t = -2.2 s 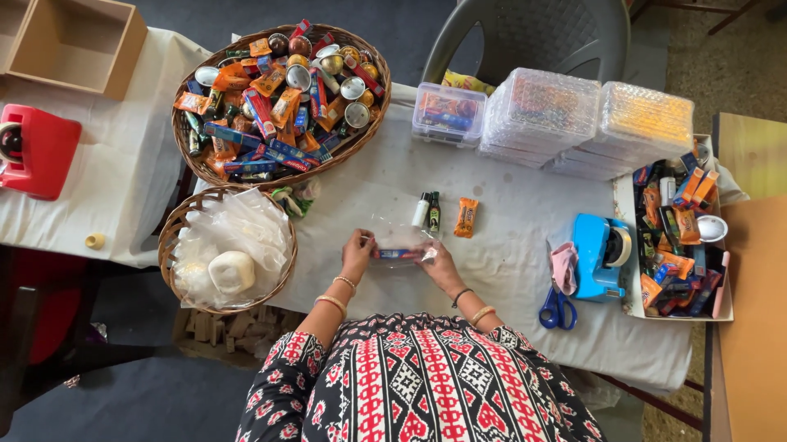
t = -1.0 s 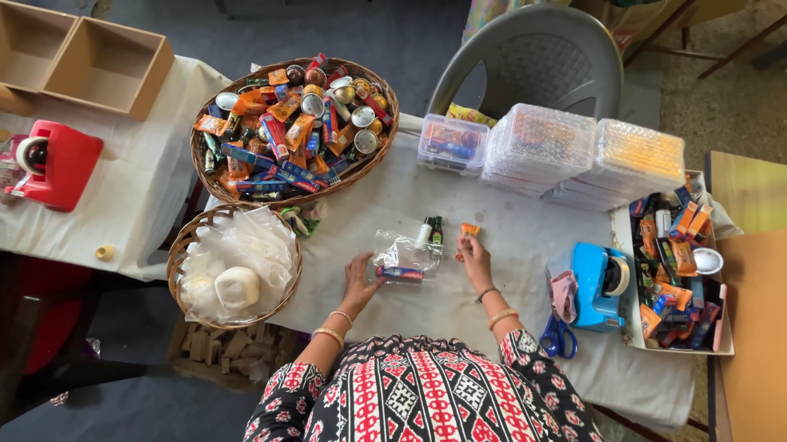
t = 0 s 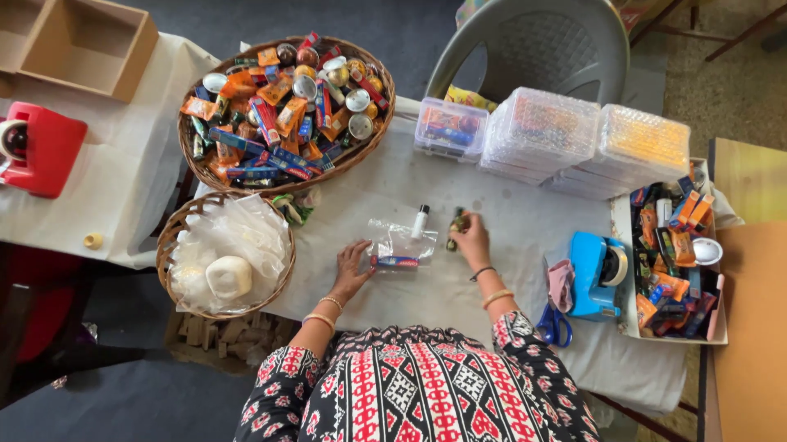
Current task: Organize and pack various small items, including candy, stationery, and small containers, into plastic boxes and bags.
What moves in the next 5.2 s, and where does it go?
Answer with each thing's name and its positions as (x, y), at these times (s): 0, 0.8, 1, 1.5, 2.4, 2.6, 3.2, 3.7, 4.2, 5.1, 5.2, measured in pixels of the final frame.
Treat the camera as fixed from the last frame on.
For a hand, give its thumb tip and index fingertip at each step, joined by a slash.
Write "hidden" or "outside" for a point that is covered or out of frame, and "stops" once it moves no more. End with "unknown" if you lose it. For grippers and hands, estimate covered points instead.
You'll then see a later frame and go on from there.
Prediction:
small dark green bottle: (455, 230) (406, 246) (406, 247) (393, 247) (386, 249) stops
small white bottle with black cap: (421, 221) (421, 221) (421, 221) (421, 221) (428, 223) (452, 229) (402, 238) (384, 233) stops
small orange packet: (466, 228) (466, 228) (466, 228) (466, 228) (466, 228) (466, 228) (466, 228) (466, 228) (480, 233) (415, 228) (414, 227)
right hand: (449, 229)/(464, 215) (424, 250)/(426, 241) (426, 248)/(430, 240) (419, 250)/(416, 242) (438, 232)/(431, 217) (452, 243)/(458, 227) (413, 248)/(415, 233) (408, 248)/(402, 230) (480, 247)/(494, 231) (422, 236)/(431, 231) (424, 235)/(432, 229)

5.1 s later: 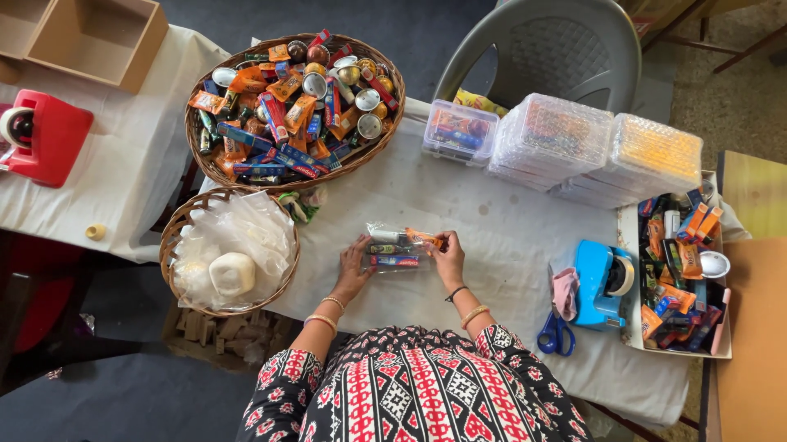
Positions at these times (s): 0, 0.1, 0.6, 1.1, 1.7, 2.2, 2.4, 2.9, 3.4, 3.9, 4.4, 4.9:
clear plastic bag: (398, 248) (397, 247) (400, 249) (401, 249) (401, 244) (400, 253) (400, 253) (404, 247) (403, 248) (404, 248) (407, 248) (436, 248)
blue and red toothpaste box: (395, 260) (395, 260) (395, 261) (396, 261) (398, 258) (399, 267) (400, 269) (406, 265) (407, 267) (408, 266) (415, 267) (440, 266)
small white bottle with black cap: (387, 235) (387, 234) (388, 236) (392, 236) (391, 229) (392, 234) (392, 234) (396, 231) (397, 233) (396, 232) (399, 233) (426, 232)
small orange packet: (424, 238) (424, 237) (421, 239) (425, 240) (423, 233) (414, 240) (406, 241) (401, 238) hidden hidden hidden hidden
left hand: (374, 270)/(370, 236) (374, 271)/(370, 236) (369, 249)/(369, 235) (369, 246)/(377, 225) (370, 244)/(375, 231) (378, 241)/(376, 235) (380, 247)/(376, 233) (393, 254)/(380, 226) (404, 265)/(396, 230) (409, 268)/(405, 236) (410, 279)/(408, 239) (425, 270)/(429, 236)
right hand: (428, 242)/(436, 237) (429, 241)/(437, 235) (432, 243)/(434, 236) (428, 244)/(432, 236) (429, 237)/(428, 231) (423, 241)/(423, 236) (417, 246)/(415, 238) (421, 243)/(416, 238) (423, 236)/(418, 235) (433, 257)/(443, 245) (469, 337)/(483, 326) (459, 339)/(475, 330)

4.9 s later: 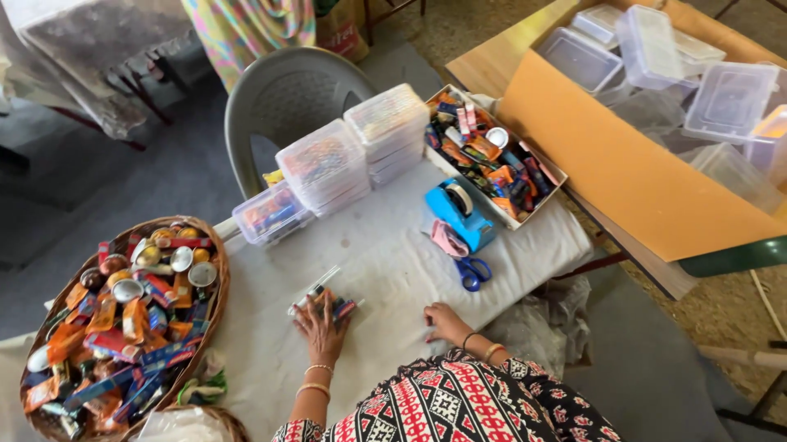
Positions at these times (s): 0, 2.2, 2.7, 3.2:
clear plastic bag: (323, 302) (295, 305) stops
small white bottle with black cap: (310, 296) (293, 290) stops
clear plastic box with loose hinged lid: (730, 101) (730, 101) (720, 86) (683, 89)
right hand: (426, 340)/(429, 322) (716, 109)/(708, 119) (714, 101)/(735, 102) (718, 114)/(722, 99)

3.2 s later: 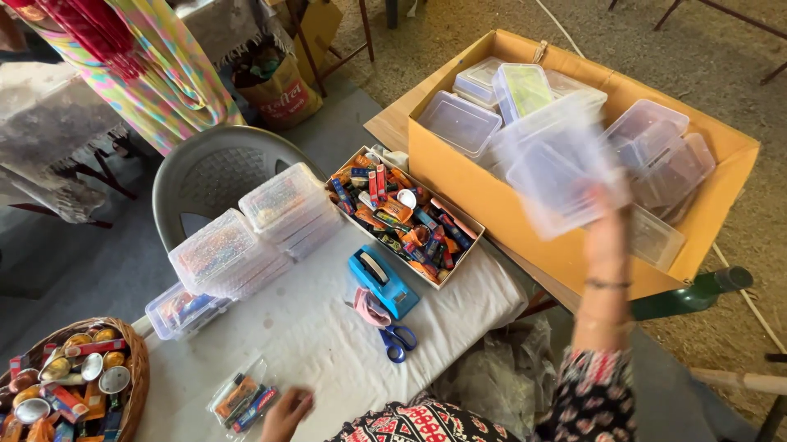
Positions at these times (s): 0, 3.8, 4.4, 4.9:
clear plastic box with loose hinged lid: (559, 166) (687, 116) (517, 129) (496, 136)
clear plastic box with latches: hidden (277, 384) (282, 400) (279, 401)
left hand: (311, 398)/(310, 394) (250, 397)/(246, 390) (256, 412)/(253, 393) (251, 419)/(244, 408)
right hand: (596, 190)/(604, 170) (713, 149)/(723, 144) (548, 159)/(565, 112) (518, 170)/(530, 149)

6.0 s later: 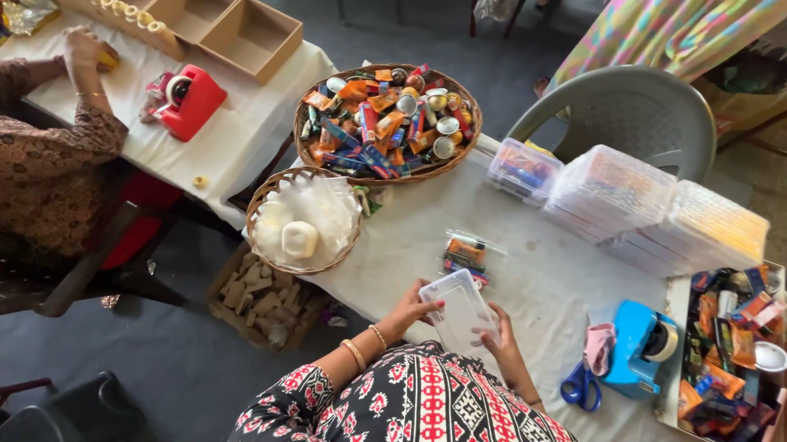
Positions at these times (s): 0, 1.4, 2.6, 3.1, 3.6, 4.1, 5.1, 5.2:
pink cloth: (599, 347) (599, 315) (465, 243) (488, 238) (484, 292) (523, 289) (558, 283) (558, 283)
clear plastic box with latches: (460, 313) (424, 259) (461, 253) (460, 273) (465, 292) (447, 271) (459, 287) (457, 288)
left hand: (439, 299)/(433, 287) (410, 265)/(411, 248) (445, 253)/(444, 235) (453, 265)/(456, 244) (450, 278)/(454, 261) (432, 259)/(436, 245) (435, 316)/(451, 270) (436, 307)/(443, 263)
right hand: (488, 330)/(495, 306) (593, 327)/(611, 311) (451, 273)/(458, 248) (480, 251)/(487, 230) (505, 289)/(490, 283) (537, 293)/(543, 292) (507, 280)/(485, 270) (509, 282)/(484, 271)

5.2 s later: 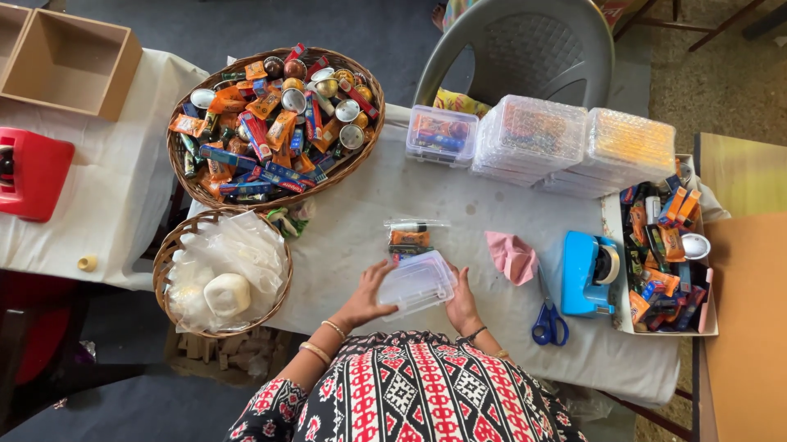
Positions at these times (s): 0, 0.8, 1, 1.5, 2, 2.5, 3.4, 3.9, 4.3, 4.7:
clear plastic bag: (413, 238) (413, 238) (413, 238) (413, 238) (413, 238) (413, 238) (413, 238) (415, 251) (469, 236) (517, 250)
blue and red toothpaste box: (414, 265) (414, 265) (414, 265) (414, 265) (414, 265) (414, 265) (414, 265) (419, 267) (467, 258) (507, 270)
small dark green bottle: (408, 249) (408, 249) (408, 249) (408, 249) (408, 249) (408, 249) (408, 249) (416, 257) (468, 250) (511, 261)
small white bottle with black cap: (411, 227) (411, 227) (411, 227) (411, 227) (411, 227) (411, 227) (411, 227) (409, 235) (471, 229) (514, 240)
small orange packet: (409, 238) (409, 238) (409, 238) (409, 238) (409, 238) (409, 238) (409, 238) (411, 245) (472, 240) (510, 248)
pink cloth: (512, 257) (502, 253) (464, 227) (437, 234) (435, 258) (433, 267) (525, 247) stops
clear plastic box with latches: (416, 285) (395, 282) (415, 270) (414, 264) (412, 250) (404, 249) (370, 289) (370, 288) (394, 262) (424, 232)
left hand: (397, 311)/(396, 264) (354, 251)/(370, 262) (380, 242)/(394, 250) (394, 241)/(408, 243) (370, 231)/(389, 237) (358, 227)/(379, 233) (338, 266)/(342, 266) (344, 290)/(334, 284) (364, 263)/(355, 258) (395, 243)/(395, 218)
right hand: (465, 266)/(440, 259) (500, 250)/(503, 238) (456, 242)/(462, 226) (419, 259)/(425, 237) (430, 276)/(431, 256) (424, 290)/(423, 279) (450, 246)/(461, 231) (432, 236)/(441, 231) (492, 239)/(497, 238) (526, 251)/(529, 247)

